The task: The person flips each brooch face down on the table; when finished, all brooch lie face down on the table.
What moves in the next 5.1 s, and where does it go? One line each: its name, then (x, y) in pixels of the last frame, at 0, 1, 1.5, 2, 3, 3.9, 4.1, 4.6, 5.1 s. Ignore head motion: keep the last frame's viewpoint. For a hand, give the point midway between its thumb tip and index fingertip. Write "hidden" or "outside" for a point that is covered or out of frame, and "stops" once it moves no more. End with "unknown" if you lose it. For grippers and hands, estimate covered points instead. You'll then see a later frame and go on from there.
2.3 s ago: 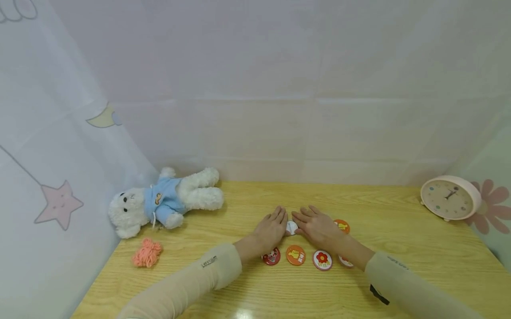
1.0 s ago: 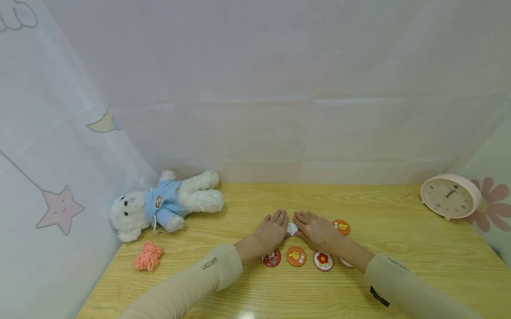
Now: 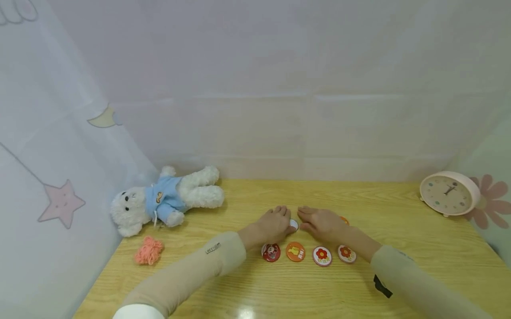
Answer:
left hand: (286, 219) (310, 222) (309, 222) (308, 219) (310, 215) (308, 218) (308, 220) unknown
right hand: (293, 219) (314, 222) (314, 222) (314, 218) (316, 214) (316, 216) (316, 219) stops

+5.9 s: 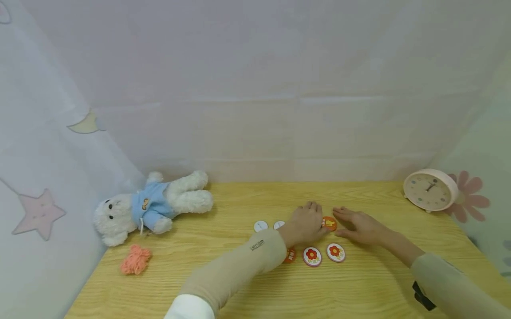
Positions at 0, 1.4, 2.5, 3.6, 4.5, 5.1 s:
left hand: (318, 217) (318, 230) (317, 217) (319, 218) (285, 225) (227, 260)
right hand: (327, 222) (327, 222) (328, 217) (326, 219) (326, 218) (247, 257)

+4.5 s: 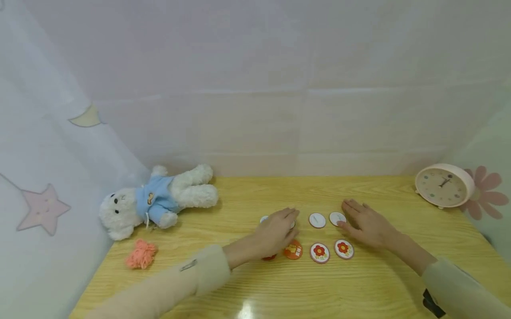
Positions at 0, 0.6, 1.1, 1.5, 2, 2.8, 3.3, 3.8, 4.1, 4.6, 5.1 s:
left hand: (292, 222) (233, 257) (233, 258) (237, 259) (251, 254) stops
right hand: (333, 214) (252, 253) (256, 254) (263, 250) (260, 255) stops

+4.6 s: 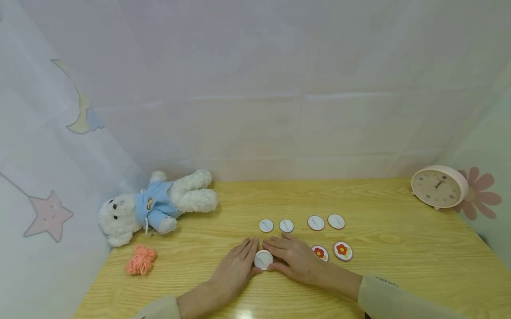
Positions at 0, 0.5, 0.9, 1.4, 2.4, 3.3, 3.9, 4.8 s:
left hand: (253, 255) (254, 257) (253, 258) (252, 257) (279, 254) (282, 253) (281, 247) (282, 254)
right hand: (259, 256) (259, 257) (258, 257) (259, 256) (291, 253) (290, 252) (289, 247) (289, 255)

